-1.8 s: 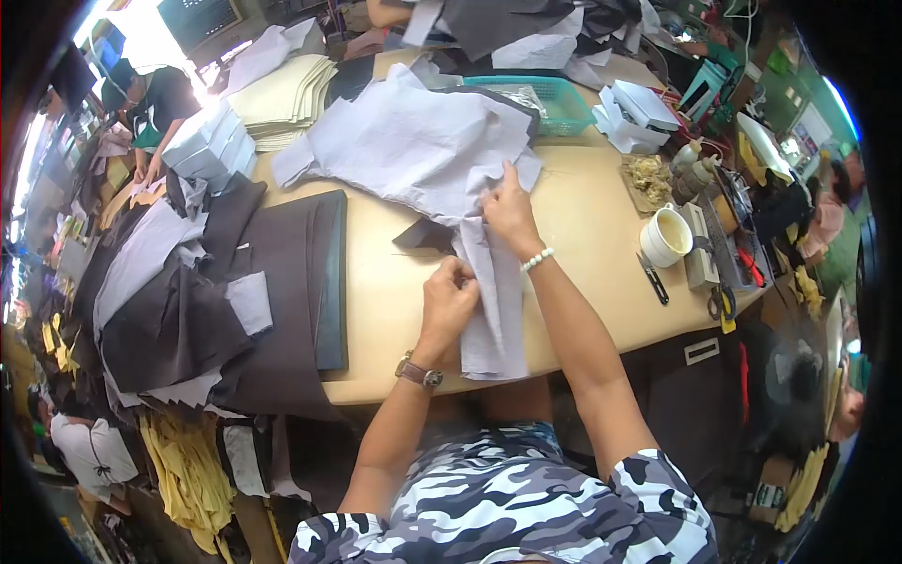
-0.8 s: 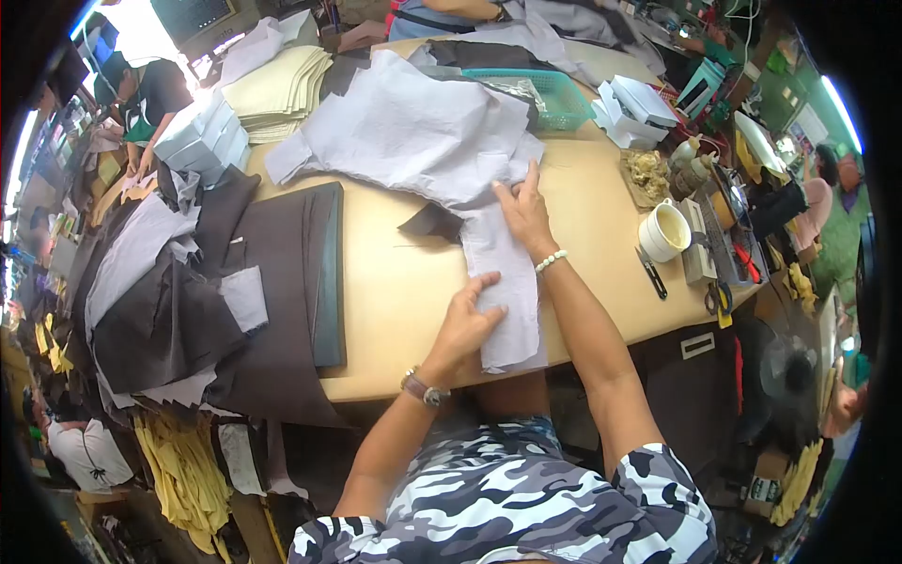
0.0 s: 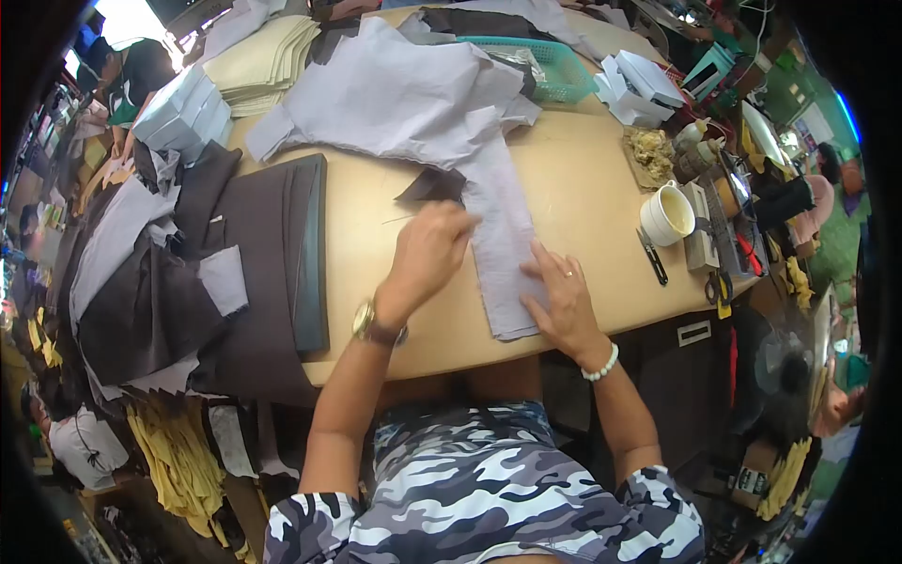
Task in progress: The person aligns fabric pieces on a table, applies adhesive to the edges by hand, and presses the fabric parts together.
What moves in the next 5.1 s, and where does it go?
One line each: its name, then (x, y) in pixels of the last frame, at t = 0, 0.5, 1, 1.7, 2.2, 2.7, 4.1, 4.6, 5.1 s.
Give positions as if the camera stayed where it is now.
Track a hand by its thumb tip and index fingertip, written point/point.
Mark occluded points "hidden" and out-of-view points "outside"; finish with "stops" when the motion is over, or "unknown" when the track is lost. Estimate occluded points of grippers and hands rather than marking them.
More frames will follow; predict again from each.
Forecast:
left hand: (471, 242)/(468, 218) (483, 220)/(479, 190) (482, 218)/(480, 189) (477, 213)/(471, 195) (478, 216)/(474, 196) (479, 217)/(476, 191) (472, 197)/(469, 179) (438, 182)/(445, 172) (454, 188)/(448, 169)
right hand: (528, 296)/(535, 240) (535, 313)/(559, 269) (532, 309)/(555, 271) (531, 307)/(544, 273) (534, 307)/(543, 275) (533, 306)/(546, 271) (665, 211)/(686, 208) (643, 219)/(626, 199) (501, 206)/(473, 191)

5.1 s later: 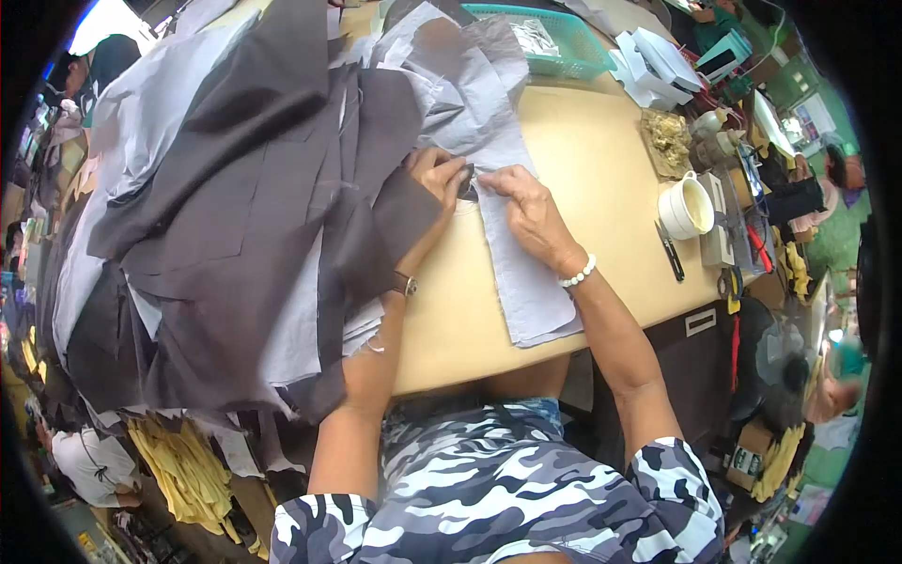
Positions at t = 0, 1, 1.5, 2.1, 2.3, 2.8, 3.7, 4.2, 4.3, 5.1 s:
bundle of dark and grey fabric pieces: (254, 197) (207, 216) (196, 193) (57, 225) (117, 236) (110, 241) (166, 265) stops
left hand: (464, 180)/(456, 157) (402, 190)/(373, 102) (203, 171)/(182, 150) unknown
right hand: (515, 199)/(484, 182) (529, 215)/(503, 184) (528, 213)/(506, 168) (527, 213)/(510, 158) (525, 211)/(511, 158) (517, 197)/(491, 174) (522, 209)/(498, 202) (708, 230)/(698, 208) (707, 235)/(696, 217) (514, 195)/(481, 188)

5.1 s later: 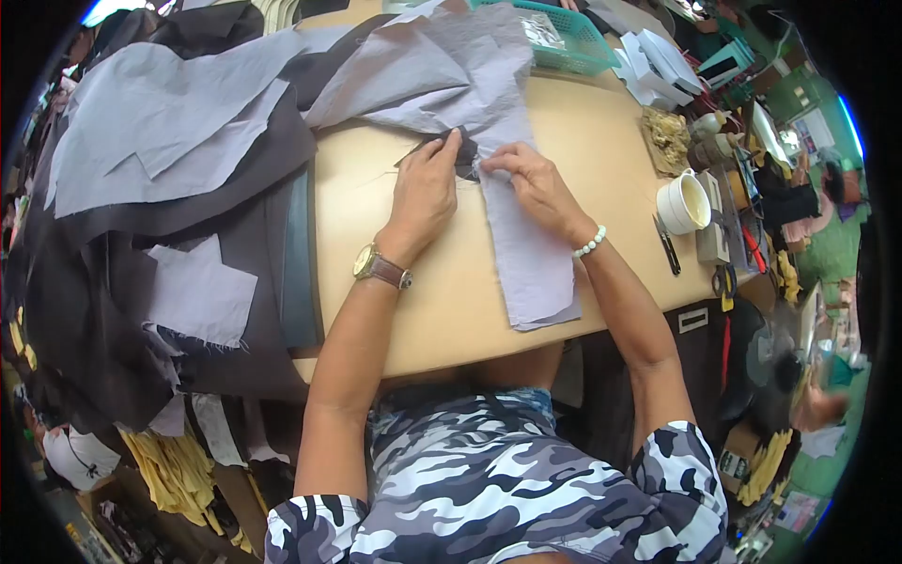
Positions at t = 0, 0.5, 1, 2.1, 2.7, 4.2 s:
left hand: (449, 168)/(456, 134) (446, 170)/(455, 135) (440, 170)/(449, 133) (444, 167)/(452, 135) (413, 137)/(390, 79) unknown
right hand: (518, 177)/(485, 169) (531, 240)/(503, 238) (531, 287)/(504, 282) (531, 343)/(519, 320) (590, 312)/(576, 285) unknown

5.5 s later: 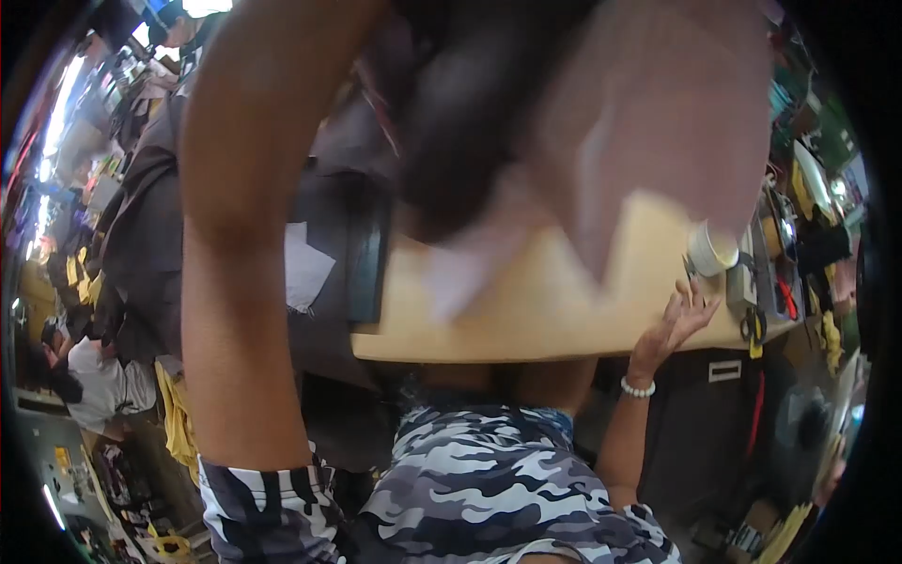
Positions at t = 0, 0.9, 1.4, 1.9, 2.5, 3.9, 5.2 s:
dark fabric piece with light grey strips: (521, 120) (563, 192) (632, 222) (599, 181) (618, 190) (599, 195) (466, 95)
left hand: outside (531, 295)/(544, 259) (620, 284)/(639, 208) (338, 162)/(349, 141) (462, 242)/(441, 184) (406, 207)/(399, 196) (213, 193)/(221, 180)
right hand: (677, 298)/(716, 294) (639, 325)/(679, 295) (823, 245)/(843, 197) unknown

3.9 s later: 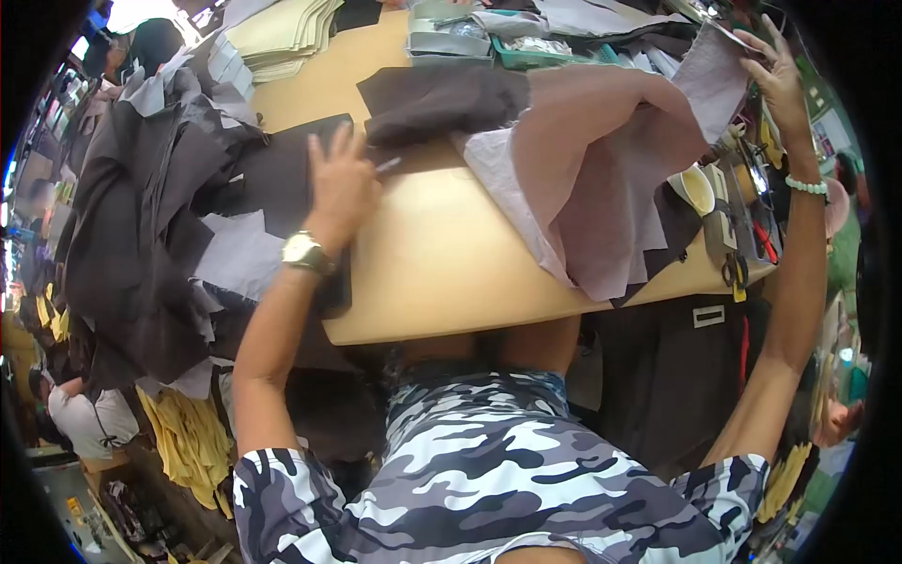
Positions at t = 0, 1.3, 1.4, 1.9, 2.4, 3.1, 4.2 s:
dark fabric piece with light grey strips: (564, 148) (419, 59) (435, 83) (435, 77) (425, 80) stops
left hand: (366, 178)/(358, 167) (164, 193)/(172, 178) (250, 214)/(253, 191) (515, 140)/(513, 135) (503, 123)/(489, 113) (512, 144)/(489, 116) (502, 138)/(488, 113)
right hand: (748, 51)/(756, 19) (644, 184)/(649, 151) (598, 237)/(607, 199) (562, 285)/(573, 246) (684, 197)/(705, 188) (659, 192)/(645, 180) (532, 179)/(512, 163)

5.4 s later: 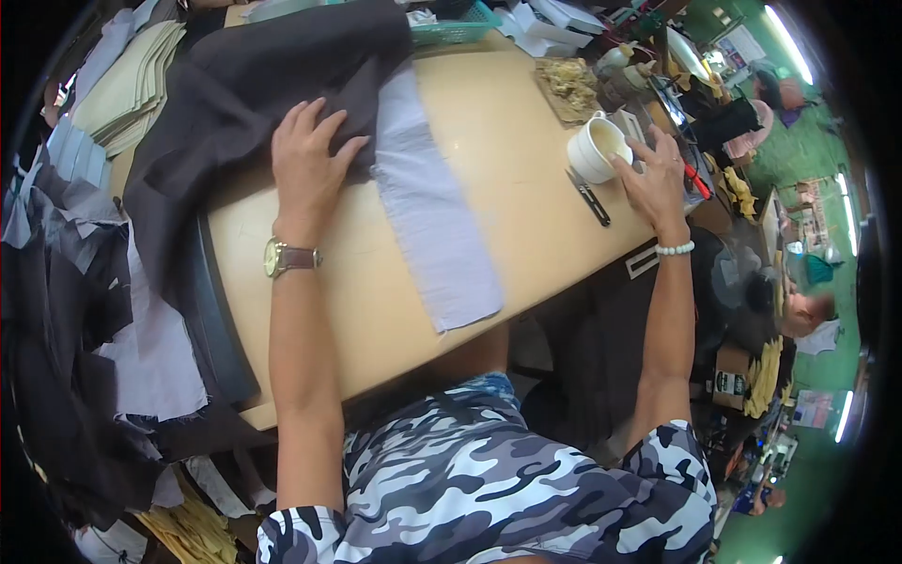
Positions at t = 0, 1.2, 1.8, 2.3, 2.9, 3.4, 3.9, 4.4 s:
right hand: (612, 156)/(627, 139) (407, 178)/(379, 180) (407, 195)/(381, 194) (468, 279)/(436, 276) (605, 152)/(623, 142) (527, 195)/(499, 192) (420, 228)/(390, 230) (428, 258)/(399, 254)

